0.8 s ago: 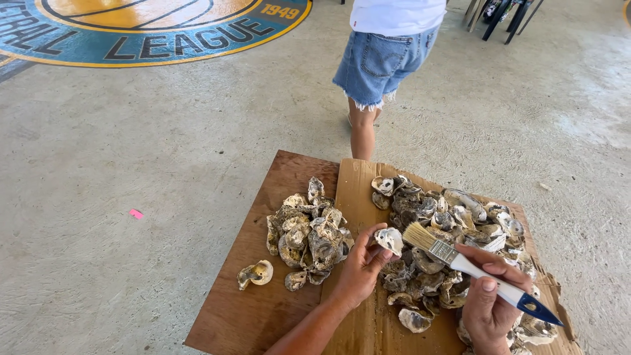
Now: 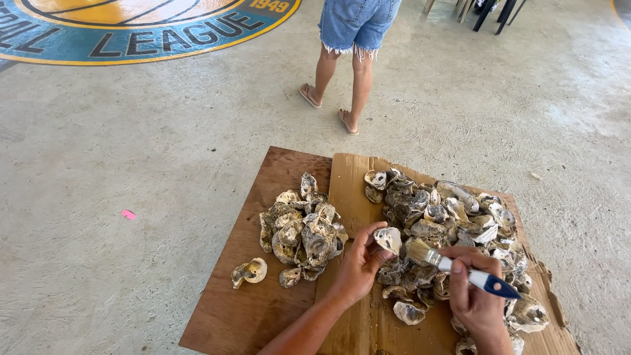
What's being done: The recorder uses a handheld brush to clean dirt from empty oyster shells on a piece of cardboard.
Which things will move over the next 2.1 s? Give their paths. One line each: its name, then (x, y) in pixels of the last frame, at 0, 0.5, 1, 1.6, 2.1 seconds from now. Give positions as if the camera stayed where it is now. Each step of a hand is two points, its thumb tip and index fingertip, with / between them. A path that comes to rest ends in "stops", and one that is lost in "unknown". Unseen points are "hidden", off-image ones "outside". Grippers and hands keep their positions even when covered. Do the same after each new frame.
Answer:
white and blue paintbrush: (463, 270) (451, 268) (452, 267) (457, 269) (450, 268)
small white oyster shell: (388, 240) (385, 239) (386, 238) (387, 252) (384, 252)
left hand: (389, 253)/(384, 223) (387, 253)/(383, 223) (387, 253)/(383, 223) (385, 256)/(392, 237) (384, 258)/(395, 233)

